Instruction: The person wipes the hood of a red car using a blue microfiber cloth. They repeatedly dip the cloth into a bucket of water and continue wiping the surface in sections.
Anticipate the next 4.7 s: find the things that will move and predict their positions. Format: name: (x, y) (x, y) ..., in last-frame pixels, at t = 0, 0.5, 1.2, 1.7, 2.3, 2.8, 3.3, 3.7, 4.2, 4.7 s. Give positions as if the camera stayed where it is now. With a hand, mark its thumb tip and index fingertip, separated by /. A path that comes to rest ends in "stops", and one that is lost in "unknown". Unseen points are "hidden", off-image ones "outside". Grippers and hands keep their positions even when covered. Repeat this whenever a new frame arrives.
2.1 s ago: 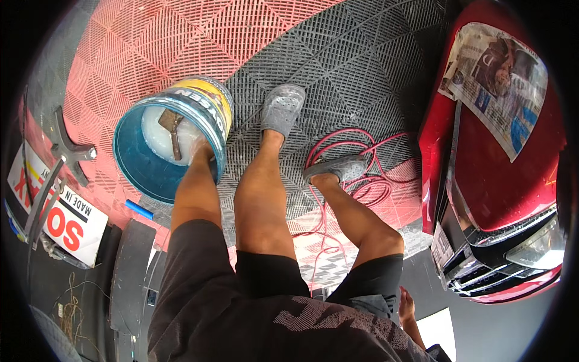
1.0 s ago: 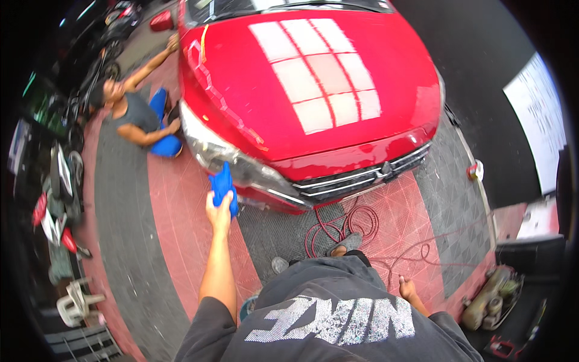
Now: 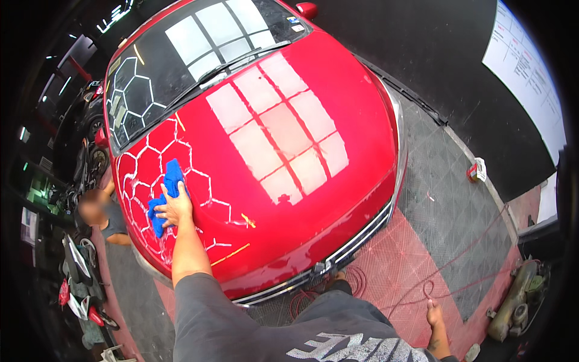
blue microfiber cloth: (167, 192) (247, 77) (360, 113) (321, 169) (341, 187) (206, 226) (288, 187) (286, 189) (287, 189) (288, 194)
small dark sanding block: hidden hidden hidden hidden hidden hidden hidden (377, 161) (382, 165) (361, 91)
left hand: (181, 182)/(161, 185) (268, 79)/(254, 73) (360, 126)/(355, 108) (342, 181)/(327, 167) (345, 206)/(342, 185) (219, 218)/(196, 230) (305, 200)/(287, 183) (302, 206)/(283, 188) (301, 205)/(284, 187) (302, 204)/(280, 195)
right hand: (428, 302)/(429, 300) (445, 306)/(444, 308) (459, 246)/(456, 252) (467, 274)/(465, 280) (474, 252)/(471, 252) (468, 274)/(460, 278) (385, 161)/(384, 148) (371, 174)/(375, 158) (377, 180)/(379, 164) (360, 103)/(358, 93)

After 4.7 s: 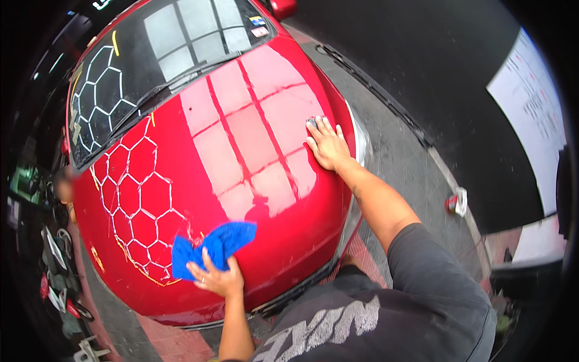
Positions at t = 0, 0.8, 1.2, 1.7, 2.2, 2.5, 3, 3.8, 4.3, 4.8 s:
blue microfiber cloth: (212, 247) (209, 267) (209, 247) (210, 246) (211, 266) (209, 269) (211, 245) (214, 241) (215, 243) (191, 259)
small dark sanding block: (314, 123) (284, 53) (323, 144) (324, 150) (284, 53) (284, 50) (321, 178) (340, 206) (317, 190) (296, 157)
left hand: (227, 257)/(202, 250) (221, 275)/(196, 270) (219, 257)/(195, 252) (221, 256)/(197, 250) (224, 275)/(197, 272) (221, 278)/(196, 273) (223, 254)/(198, 249) (227, 248)/(200, 244) (231, 250)/(204, 244) (201, 266)/(175, 263)
right hand: (309, 140)/(310, 124) (283, 60)/(283, 54) (317, 162)/(320, 143) (317, 168)/(320, 148) (281, 60)/(281, 53) (280, 56)/(281, 50) (315, 197)/(319, 175) (314, 221)/(332, 208) (305, 210)/(314, 191) (290, 179)/(293, 157)

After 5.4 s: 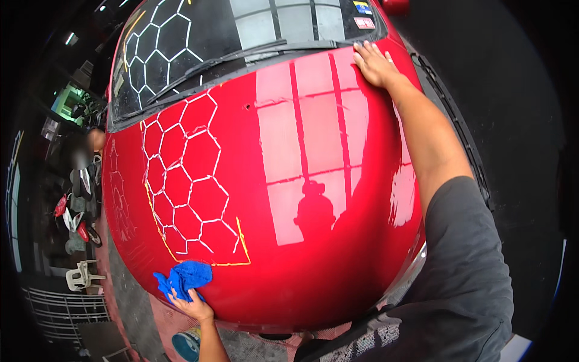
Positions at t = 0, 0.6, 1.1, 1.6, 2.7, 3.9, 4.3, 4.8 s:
blue microfiber cloth: (185, 279) (186, 264) (188, 269) (180, 279) (158, 258) (142, 220) (141, 229) (142, 222)
small dark sanding block: (358, 244) (349, 268) (383, 152) hidden (348, 145) (326, 267) (346, 63) (342, 208)
left hand: (189, 288)/(172, 285) (196, 270)/(175, 269) (194, 277)/(175, 277) (184, 289)/(167, 288) (160, 263)/(148, 266) (145, 222)/(131, 221) (140, 234)/(128, 231) (143, 224)/(128, 223)
right hand: (354, 58)/(357, 46) (335, 285)/(349, 263) (371, 172)/(379, 148) (369, 53)/(372, 44) (335, 169)/(344, 142) (314, 284)/(326, 263) (336, 77)/(344, 62) (327, 232)/(341, 205)

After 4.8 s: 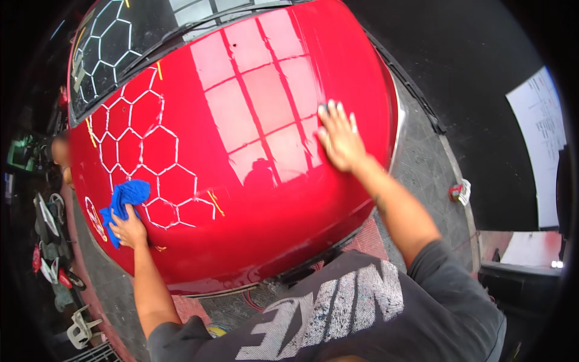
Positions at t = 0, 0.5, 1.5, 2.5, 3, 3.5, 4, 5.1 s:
small dark sanding block: (325, 110) (316, 113) (328, 208) (306, 122) (298, 93) (288, 29) (319, 201) (311, 202)
right hand: (319, 132)/(322, 109) (312, 138)/(315, 112) (317, 231)/(320, 206) (303, 143)/(305, 118) (295, 115)/(298, 93) (282, 40)/(285, 29) (311, 225)/(312, 200) (303, 227)/(304, 201)

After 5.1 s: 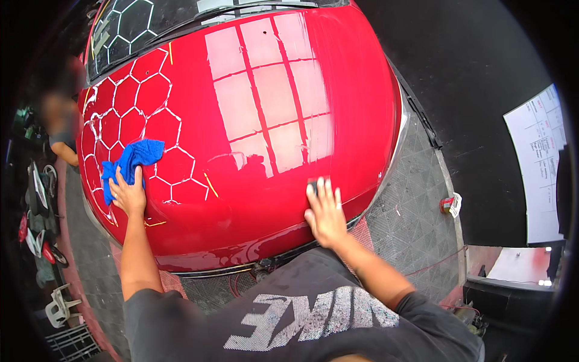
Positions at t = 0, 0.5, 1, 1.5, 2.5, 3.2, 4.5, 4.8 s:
blue microfiber cloth: (130, 164) (132, 174) (130, 171) (130, 166) (131, 161) (128, 175) (122, 183) (126, 168)
small dark sanding block: (317, 185) (300, 43) (307, 72) (318, 127) (326, 196) (311, 12) (319, 17) (328, 113)
left hand: (137, 169)/(115, 168) (136, 184)/(115, 181) (135, 177)/(115, 177) (136, 175)/(115, 173) (137, 169)/(116, 168) (130, 188)/(110, 186) (126, 189)/(107, 188) (132, 175)/(112, 175)
right hand: (306, 208)/(310, 183) (296, 54)/(298, 43) (302, 91)/(305, 73) (312, 149)/(316, 126) (312, 214)/(318, 189) (303, 18)/(304, 12) (315, 23)/(318, 17) (321, 134)/(326, 112)

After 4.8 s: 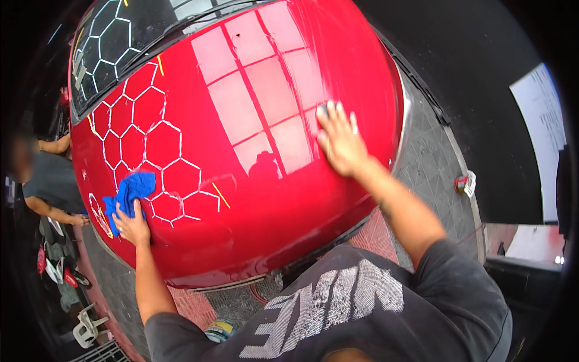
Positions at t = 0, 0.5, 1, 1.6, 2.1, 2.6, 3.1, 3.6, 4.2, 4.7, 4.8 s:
blue microfiber cloth: (128, 195) (131, 184) (133, 191) (129, 206) (134, 181) (122, 195) (122, 190) (124, 186) (124, 191) (123, 183) (123, 185)
small dark sanding block: (324, 110) (321, 196) (291, 87) (265, 16) (300, 223) (267, 36) (280, 85) (294, 127) (274, 30) (296, 201) (283, 157)
left hand: (135, 201)/(116, 204) (139, 191)/(118, 193) (141, 199)/(120, 201) (137, 210)/(118, 211) (138, 193)/(117, 186) (124, 203)/(107, 199) (124, 197)/(107, 194) (126, 194)/(109, 191) (125, 201)/(107, 197) (128, 189)/(109, 187) (127, 192)/(109, 189)
right hand: (319, 134)/(322, 109) (314, 222)/(317, 199) (287, 109)/(291, 87) (267, 25)/(271, 14) (288, 244)/(293, 222) (261, 48)/(265, 36) (277, 109)/(280, 86) (287, 153)/(292, 127) (267, 44)/(271, 30) (287, 226)/(289, 201) (277, 182)/(279, 154)

